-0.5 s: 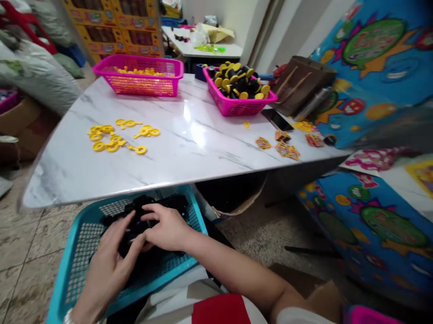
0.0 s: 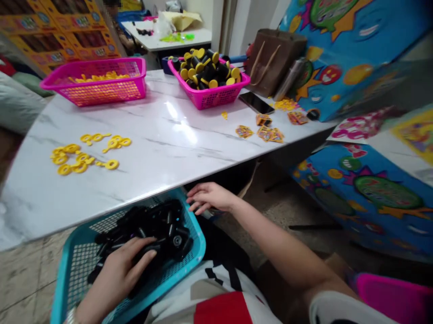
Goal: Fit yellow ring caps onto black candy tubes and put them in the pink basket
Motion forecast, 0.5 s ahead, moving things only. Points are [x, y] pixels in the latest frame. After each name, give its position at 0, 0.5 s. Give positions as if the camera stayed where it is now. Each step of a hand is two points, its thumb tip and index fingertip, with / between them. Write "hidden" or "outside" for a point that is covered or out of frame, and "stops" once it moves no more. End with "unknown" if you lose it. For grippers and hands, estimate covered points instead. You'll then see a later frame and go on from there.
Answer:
left hand: [155, 251]/[158, 240] [161, 237]/[173, 239]
right hand: [191, 201]/[187, 198] [159, 237]/[159, 235]

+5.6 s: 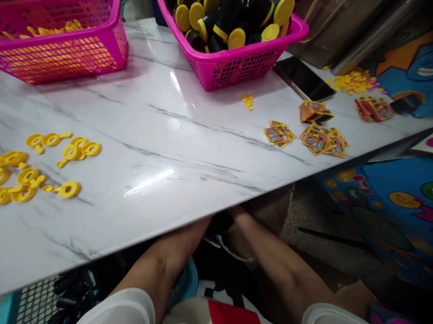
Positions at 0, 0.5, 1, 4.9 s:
handful of black candy tubes: hidden [232, 206] [144, 288] hidden

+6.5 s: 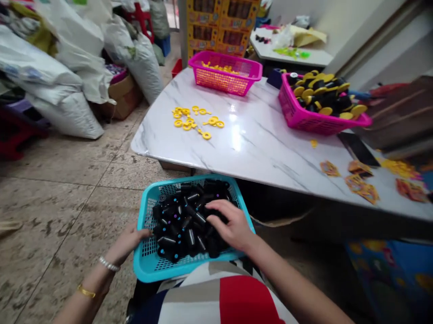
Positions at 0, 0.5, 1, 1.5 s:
left hand: [152, 234]/[150, 232] [150, 216]/[145, 204] [160, 210]/[157, 215] [158, 207]/[158, 210]
right hand: [211, 217]/[207, 209] [220, 234]/[214, 231] [210, 220]/[212, 202] [235, 219]/[245, 202]

